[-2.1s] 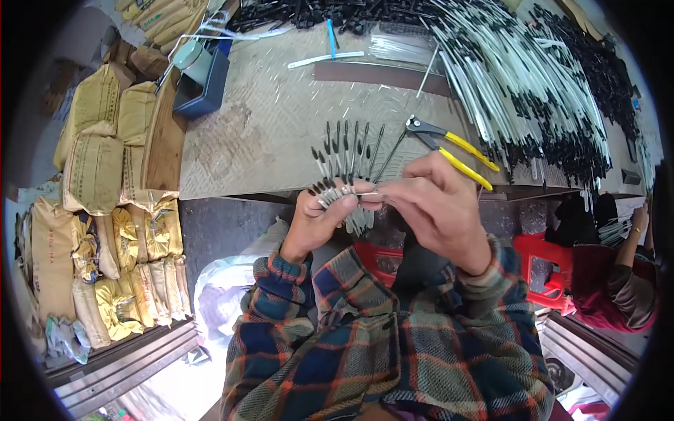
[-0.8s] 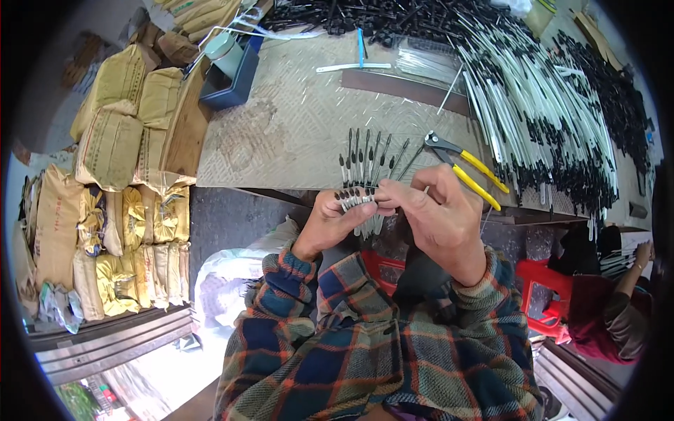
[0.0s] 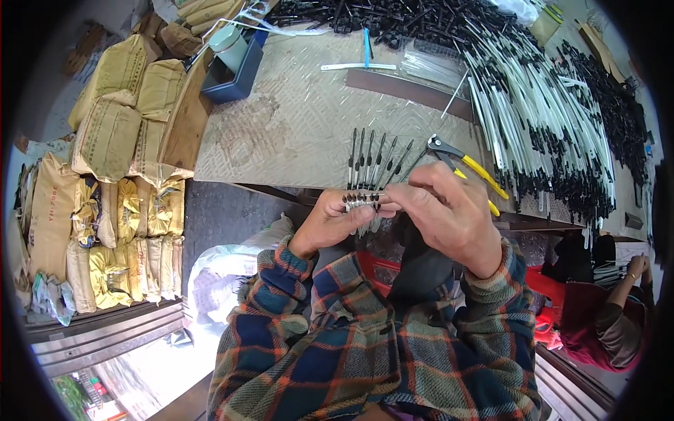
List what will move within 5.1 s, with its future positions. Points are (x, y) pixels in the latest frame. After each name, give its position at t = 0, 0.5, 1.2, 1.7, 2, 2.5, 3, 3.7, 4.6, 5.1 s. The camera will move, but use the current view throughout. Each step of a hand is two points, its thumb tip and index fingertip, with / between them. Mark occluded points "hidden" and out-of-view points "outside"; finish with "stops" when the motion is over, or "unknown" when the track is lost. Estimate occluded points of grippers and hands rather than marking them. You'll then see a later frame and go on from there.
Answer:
thin metal wire: (377, 197) (378, 201) (373, 201) (370, 201) (373, 200) (356, 194) (354, 196) (357, 203) (358, 205) (364, 201)
left hand: (369, 212)/(390, 199) (370, 216)/(382, 203) (366, 214)/(382, 197) (365, 218)/(362, 221) (367, 221)/(375, 216) (353, 202)/(373, 206) (350, 203)/(378, 204) (361, 211)/(373, 210) (380, 220)/(390, 207) (384, 222)/(396, 207)
right hand: (410, 204)/(398, 187) (410, 214)/(395, 197) (401, 216)/(390, 196) (401, 217)/(390, 195) (401, 219)/(395, 196) (381, 203)/(363, 183) (383, 197)/(361, 185) (380, 207)/(381, 196) (413, 64)/(415, 65) (434, 42)/(438, 48)

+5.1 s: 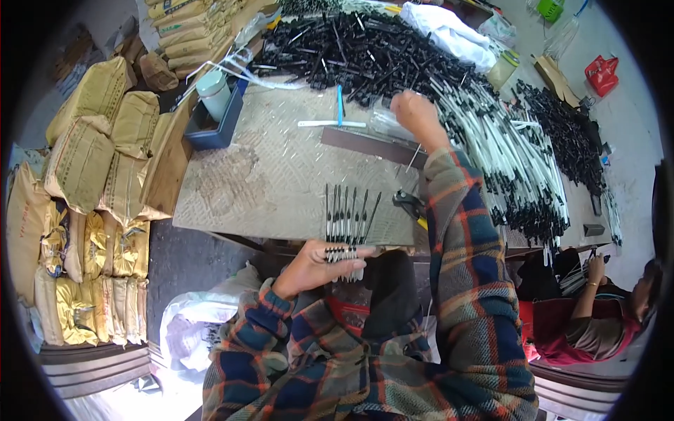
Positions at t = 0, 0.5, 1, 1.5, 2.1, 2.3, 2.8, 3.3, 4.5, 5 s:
thin metal wire: hidden hidden hidden (366, 211) (357, 212) (354, 211) (354, 214) (348, 213) stops
left hand: (358, 268)/(367, 254) (358, 265)/(366, 252) (357, 265)/(366, 251) (357, 265)/(365, 252) (356, 266)/(366, 253) (357, 267)/(365, 253) (357, 268)/(368, 253) (355, 269)/(366, 255) (350, 267)/(353, 247) (353, 271)/(358, 253)
right hand: (398, 101)/(401, 106) (388, 221)/(388, 213) (387, 219)/(387, 211) (381, 216)/(378, 208) (366, 219)/(359, 208) (364, 218)/(356, 208) (363, 220)/(355, 214) (356, 221)/(343, 210) (353, 217)/(343, 211) (351, 218)/(350, 213)

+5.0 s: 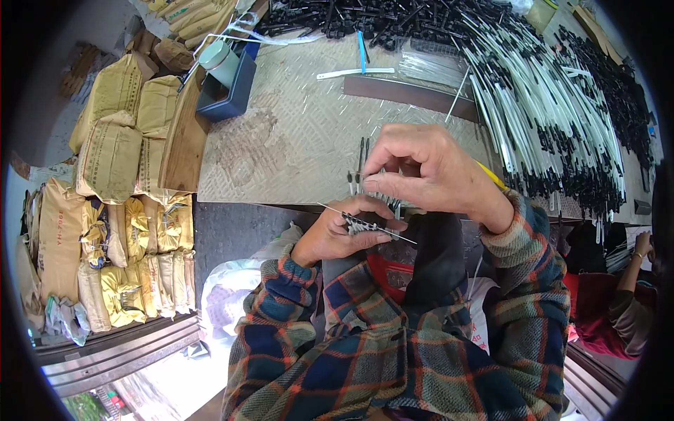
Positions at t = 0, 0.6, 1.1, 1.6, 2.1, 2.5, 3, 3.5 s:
bundle of black and white umbrella ribs: (374, 200) (369, 208) (378, 202) (365, 211) (368, 211) (368, 207) (371, 205) (366, 209)
thin metal wire: (366, 223) (366, 232) (376, 236) (367, 258) stops
thin metal wire: (369, 177) (386, 186) (397, 192) (369, 221) (374, 228) (381, 223) stops
left hand: (385, 240)/(391, 220) (382, 246)/(398, 229) (386, 249)/(401, 232) (376, 258)/(392, 245) (370, 262)/(393, 244) stops
right hand: (376, 182)/(375, 174) (362, 191)/(367, 182) (409, 201)/(385, 167) (381, 217)/(356, 190) (387, 191)/(368, 178) (388, 189)/(371, 174) (395, 148)/(377, 140) (413, 178)/(390, 149)

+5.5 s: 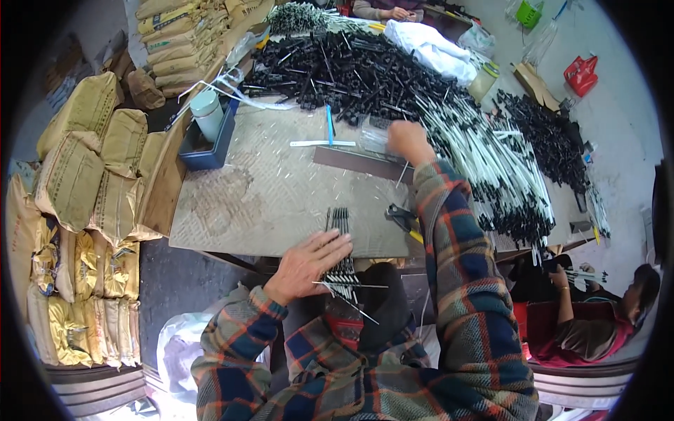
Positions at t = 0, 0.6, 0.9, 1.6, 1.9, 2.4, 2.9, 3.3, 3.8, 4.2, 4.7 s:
thin metal wire: (352, 304) (352, 308) (348, 312) (351, 314) (363, 315) (370, 312) (370, 313) (364, 307) (356, 300) (351, 294) hidden
thin metal wire: (350, 284) (350, 288) (343, 294) (345, 297) (355, 294) (369, 289) (370, 290) (369, 281) (369, 270) (368, 261) (366, 249)
thin metal wire: hidden hidden (350, 210) (339, 208) (336, 207) (337, 205) (336, 207) (328, 207) (327, 210) (322, 211) hidden
left hand: (329, 281)/(347, 246) (322, 280)/(348, 243) (328, 267)/(347, 242) (326, 269)/(345, 242) (323, 283)/(345, 242) (328, 288)/(348, 243) (332, 287)/(349, 242) (341, 279)/(351, 243) (348, 282)/(348, 242) (349, 277)/(341, 240) (344, 276)/(342, 242)
right hand: (384, 131)/(389, 135) (365, 215)/(357, 208) (372, 215)/(362, 208) (359, 210)/(351, 205) (353, 205)/(347, 203) (352, 207)/(350, 200) (351, 204)/(351, 202) (341, 303)/(335, 276) (342, 288)/(339, 281) (380, 275)/(391, 252) (338, 279)/(342, 228)

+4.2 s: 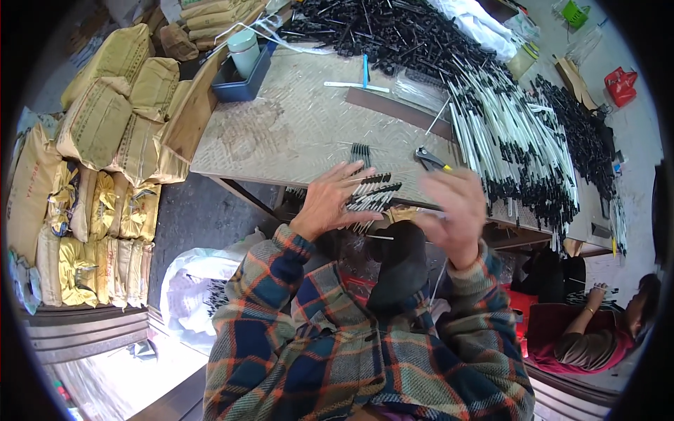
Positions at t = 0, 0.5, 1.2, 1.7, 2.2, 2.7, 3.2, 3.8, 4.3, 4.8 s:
bundle of black and white umbrella ribs: (371, 193) (372, 193) (411, 245) (427, 262) (427, 257) (426, 252) (425, 248) (417, 245) (414, 267) (409, 254)
thin metal wire: (398, 204) (397, 191) hidden hidden hidden hidden hidden hidden hidden (419, 228)
black plastic umbrella runner: hidden hidden hidden hidden hidden hidden hidden (322, 40) (331, 25) (371, 217)
left hand: (376, 218)/(374, 178) (370, 217)/(375, 181) (415, 277)/(416, 258) (359, 82)/(356, 77) (322, 24)/(300, 20) (361, 26)/(339, 23) (421, 49)/(417, 36) (319, 45)/(321, 38) (341, 24)/(336, 25) (360, 211)/(367, 206)
right hand: (411, 211)/(426, 185) (364, 216)/(377, 166) (406, 242)/(395, 228) (417, 267)/(406, 260) (417, 266)/(411, 262) (415, 258)/(407, 257) (407, 262)/(399, 260) (408, 254)/(400, 250) (402, 278)/(397, 270) (400, 254)/(390, 249)

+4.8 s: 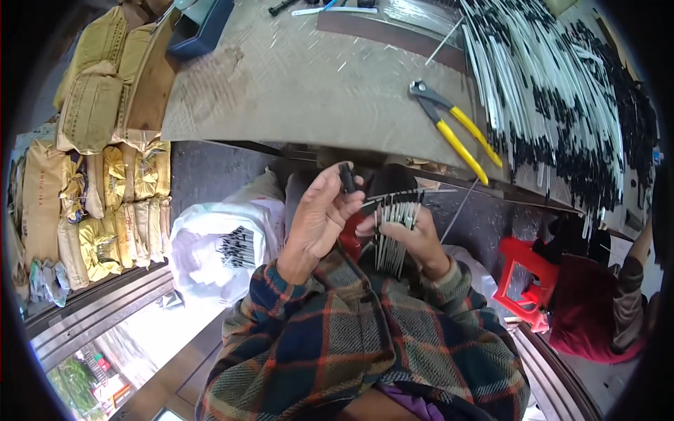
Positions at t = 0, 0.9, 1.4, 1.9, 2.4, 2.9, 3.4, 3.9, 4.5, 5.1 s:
bundle of black and white umbrella ribs: (396, 226) (396, 242) (396, 243) (395, 252) (390, 269) (388, 267) (393, 258) (395, 258) (404, 277) (401, 282)
thin metal wire: (411, 194) (407, 207) (411, 210) (413, 219) (401, 239) (395, 238) (394, 235) (392, 236) (393, 276) (382, 281)
black plastic umbrella runner: (348, 179) (369, 205) (375, 207) (376, 221) (376, 225) (370, 224) (368, 234) (362, 240) (377, 275) (363, 280)
left hand: (329, 175)/(345, 164) (357, 207)/(359, 181) (370, 230)/(364, 192) (382, 240)/(368, 201) (382, 243)/(371, 210) (371, 239)/(366, 209) (366, 250)/(366, 219) (362, 256)/(358, 222) (368, 288)/(386, 259) (359, 291)/(369, 262)
right hand: (383, 226)/(373, 218) (382, 239)/(375, 224) (381, 244)/(380, 229) (375, 253)/(377, 230) (452, 260)/(460, 223) (381, 291)/(411, 220) (380, 257)/(384, 242) (379, 258)/(385, 249) (389, 293)/(385, 271) (376, 296)/(385, 280)

